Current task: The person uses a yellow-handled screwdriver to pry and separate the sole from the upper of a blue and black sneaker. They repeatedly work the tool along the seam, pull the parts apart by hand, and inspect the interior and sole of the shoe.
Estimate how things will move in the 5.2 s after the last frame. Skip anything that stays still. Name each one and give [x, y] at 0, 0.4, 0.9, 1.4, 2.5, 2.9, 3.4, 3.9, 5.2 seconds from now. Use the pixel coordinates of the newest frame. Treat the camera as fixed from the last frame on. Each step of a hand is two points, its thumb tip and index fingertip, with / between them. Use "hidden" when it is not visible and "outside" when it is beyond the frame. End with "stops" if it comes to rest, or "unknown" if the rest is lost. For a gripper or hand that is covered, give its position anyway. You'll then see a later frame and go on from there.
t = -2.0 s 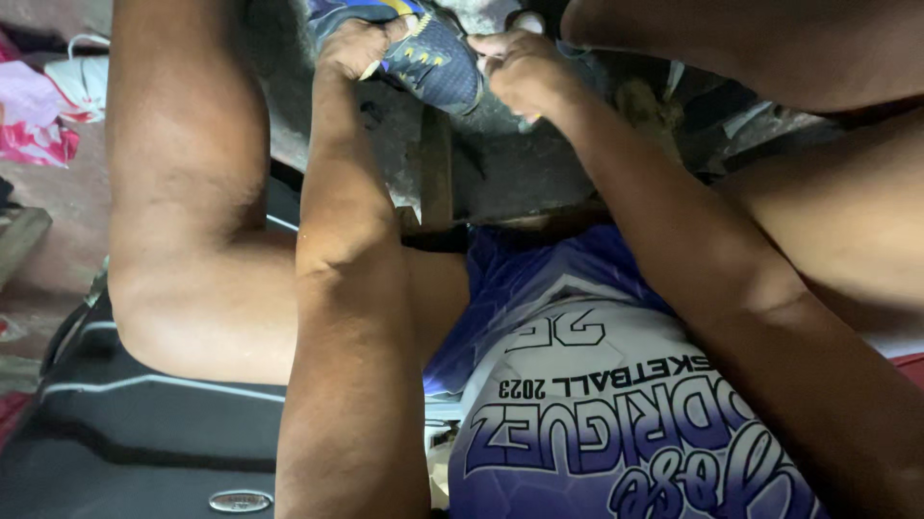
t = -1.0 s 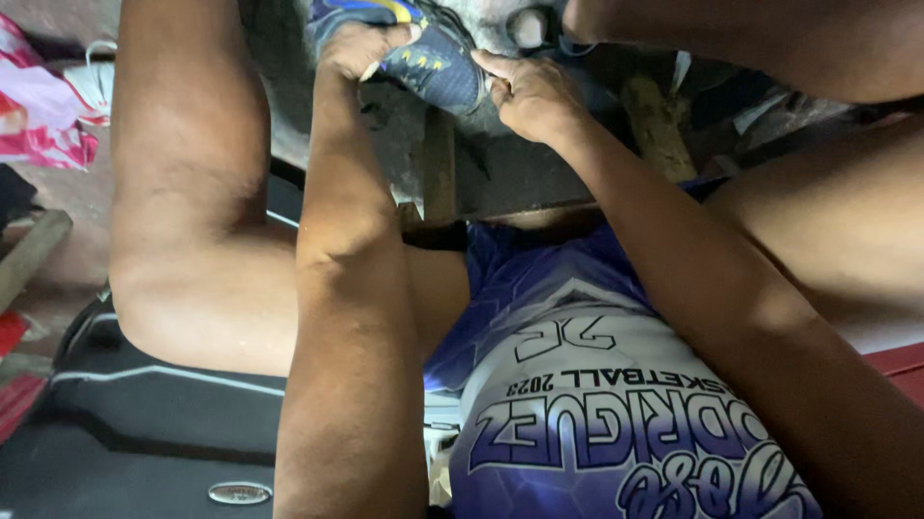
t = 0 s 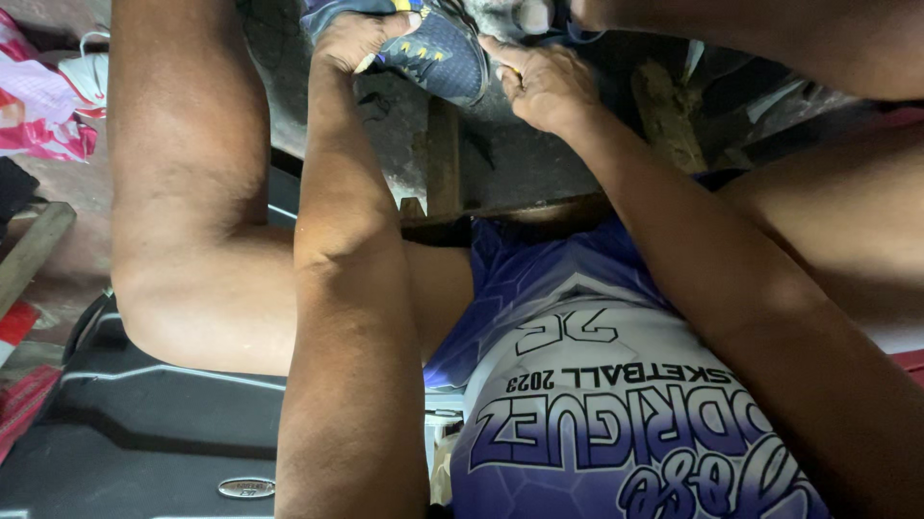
blue and black sneaker: [407, 36] [415, 29] [429, 41] [429, 35] [432, 30] [429, 32] [431, 36] [431, 22] [420, 9]
yellow-handled screwdriver: [502, 69] [494, 51] hidden hidden hidden hidden hidden hidden [512, 60]
left hand: [414, 26]/[397, 17] [425, 9]/[404, 2] [433, 5]/[416, 15] [436, 11]/[421, 14] [436, 11]/[409, 24] [432, 7]/[409, 17] [435, 13]/[408, 25] outside/[406, 8] outside
right hand: [504, 73]/[486, 39] [489, 46]/[470, 17] [501, 65]/[491, 28] [499, 69]/[490, 33] [504, 56]/[491, 22] [504, 51]/[493, 20] [509, 51]/[487, 25] [499, 30]/outside [515, 60]/[495, 26]

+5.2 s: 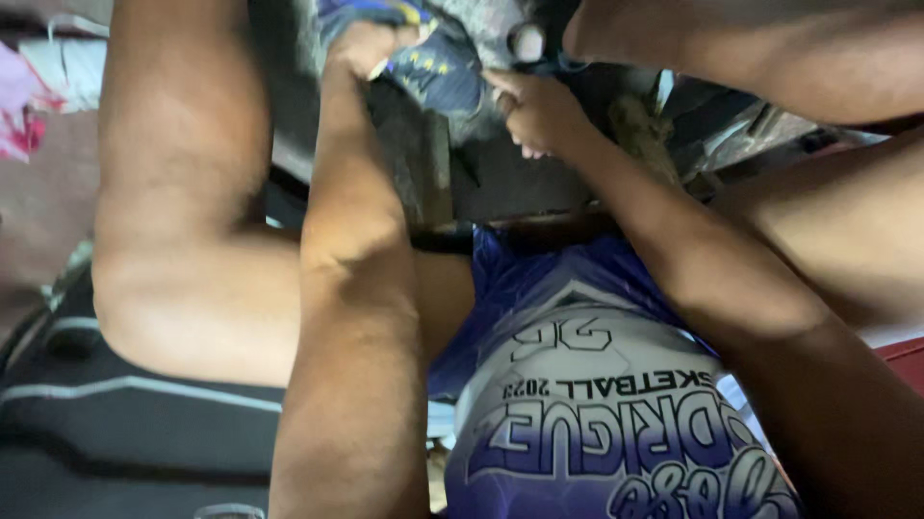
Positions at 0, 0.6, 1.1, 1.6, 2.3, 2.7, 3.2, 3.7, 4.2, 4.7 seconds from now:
blue and black sneaker: [410, 49] [400, 61] [402, 70] [397, 64] [390, 62] [396, 66] [398, 72] [392, 72] [399, 61] [414, 70]
yellow-handled screwdriver: [502, 95] [480, 72] [480, 101] [478, 93] [475, 80] [483, 94] [481, 93] [479, 92] [477, 91] [485, 103]
left hand: [419, 38]/[395, 31] [408, 53]/[387, 49] [412, 61]/[386, 56] [410, 64]/[401, 54] [402, 64]/[399, 52] [406, 59]/[396, 54] [408, 64]/[396, 58] [409, 68]/[408, 66] [413, 57]/[408, 50] [419, 60]/[397, 63]
right hand: [506, 94]/[487, 65] [505, 85]/[473, 51] [483, 102]/[466, 78] [501, 83]/[466, 54] [471, 79]/[452, 42] [493, 106]/[470, 69] [504, 119]/[474, 72] [501, 81]/[465, 57] [490, 99]/[460, 62] [477, 83]/[465, 64]

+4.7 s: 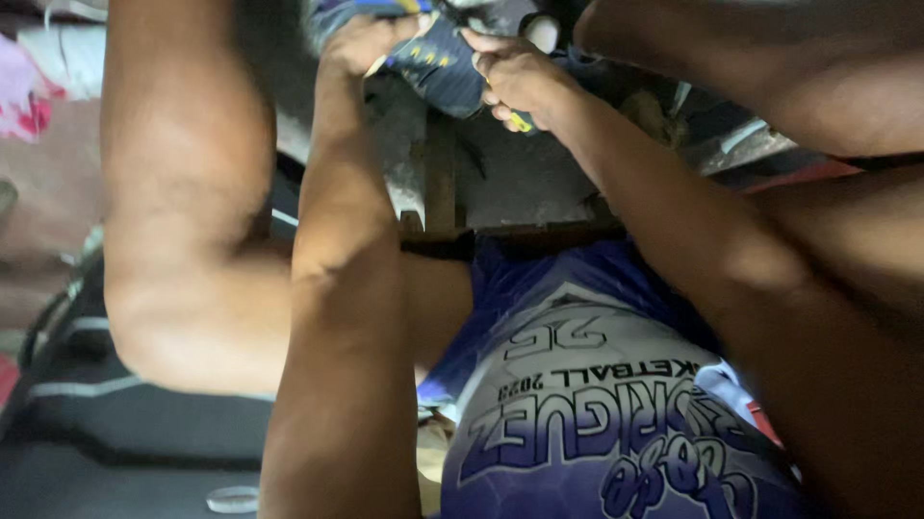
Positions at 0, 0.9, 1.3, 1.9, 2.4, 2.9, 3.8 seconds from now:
blue and black sneaker: [413, 40] [391, 25] [409, 10] [406, 19] [409, 62] [453, 338] outside
yellow-handled screwdriver: [488, 81] [478, 89] [441, 91] hidden hidden hidden hidden
left hand: [417, 29]/[394, 31] [414, 29]/[400, 20] outside/[392, 10] [406, 3]/[377, 19] [433, 87]/[388, 17] [554, 454]/outside unknown
right hand: [479, 58]/[466, 36] [463, 83]/[444, 40] [436, 64]/[439, 26] [471, 12]/outside outside [529, 194]/[609, 79] outside

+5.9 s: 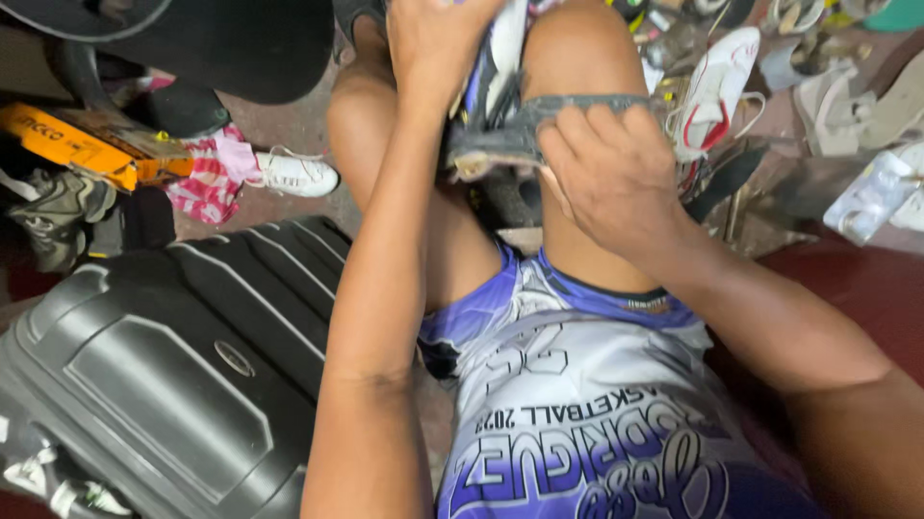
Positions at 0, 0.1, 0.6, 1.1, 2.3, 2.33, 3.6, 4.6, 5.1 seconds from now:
blue and black sneaker: [494, 89] [500, 79] [480, 95] [479, 88] [539, 100] [538, 100] [537, 237] [473, 192] [470, 185]
right hand: [550, 178]/[557, 148] [554, 183]/[558, 141] [566, 185]/[551, 153] [565, 173]/[553, 147] [558, 178]/[551, 151] [558, 177]/[551, 151] [588, 215]/[546, 169] [513, 195]/[497, 108] [503, 171]/[497, 102]

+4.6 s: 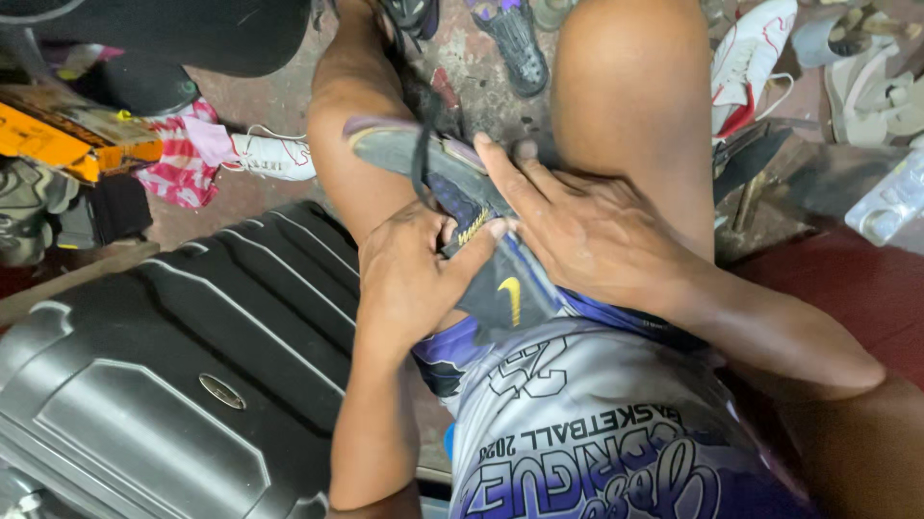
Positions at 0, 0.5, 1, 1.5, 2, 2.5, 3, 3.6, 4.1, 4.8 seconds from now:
blue and black sneaker: [469, 231] [465, 219] [467, 232] [420, 262] [409, 234] [383, 285] [329, 316] [425, 243] [418, 232] [482, 206]
yellow-handled screwdriver: hidden hidden hidden [477, 146] [477, 146] [477, 146] [486, 128] [495, 106] hidden hidden
left hand: [502, 230]/[444, 241] [482, 204]/[448, 227] [476, 222]/[484, 220] [423, 239]/[439, 237] [388, 195]/[380, 222] [324, 260]/[331, 254] [272, 313]/[264, 303] [393, 222]/[392, 262] [392, 213]/[388, 239] [475, 194]/[441, 230]
right hand: [514, 231]/[493, 136] [501, 199]/[491, 120] [524, 190]/[517, 164] [468, 201]/[469, 174] [502, 140]/[480, 69] [657, 89]/[650, 30] [614, 72]/[612, 29] [504, 111]/[500, 91] [526, 133]/[516, 104] [477, 101]/[452, 47]

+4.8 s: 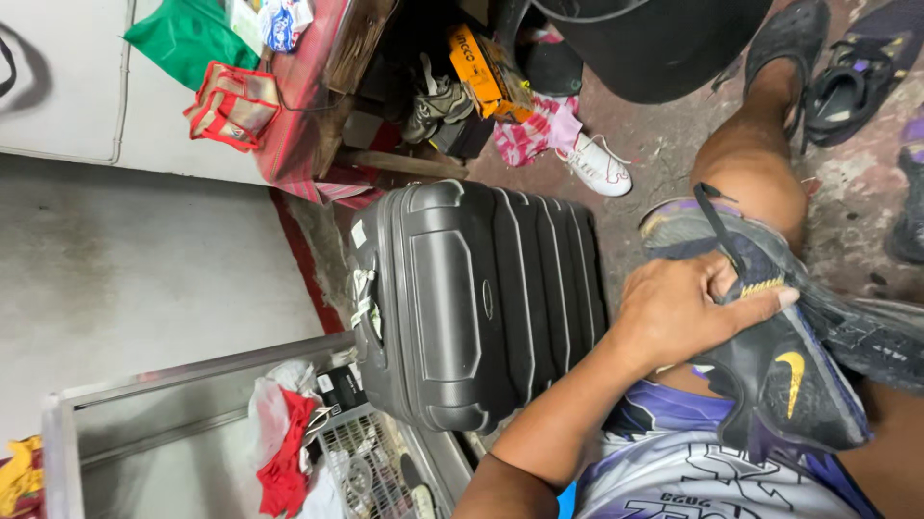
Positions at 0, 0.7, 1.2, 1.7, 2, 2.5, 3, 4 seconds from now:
blue and black sneaker: [772, 317] [727, 308] [734, 302] [733, 302] [738, 296] [745, 304] [742, 309] [748, 297]
yellow-handled screwdriver: hidden [850, 390] [835, 390] [819, 389] [824, 377] [832, 388] [825, 372] [820, 387]
left hand: [782, 305]/[706, 305] [737, 263]/[695, 277] [749, 270]/[698, 276] [745, 269]/[725, 270] [744, 257]/[720, 265] [760, 270]/[730, 274] [757, 286]/[724, 283] [756, 256]/[705, 269]
right hand: [852, 238]/[865, 181] [919, 475]/[905, 388] outside/[883, 370] [873, 398]/[834, 348] [884, 455]/[858, 350] [895, 460]/[878, 360] [890, 441]/[870, 365] [884, 447]/[879, 369]

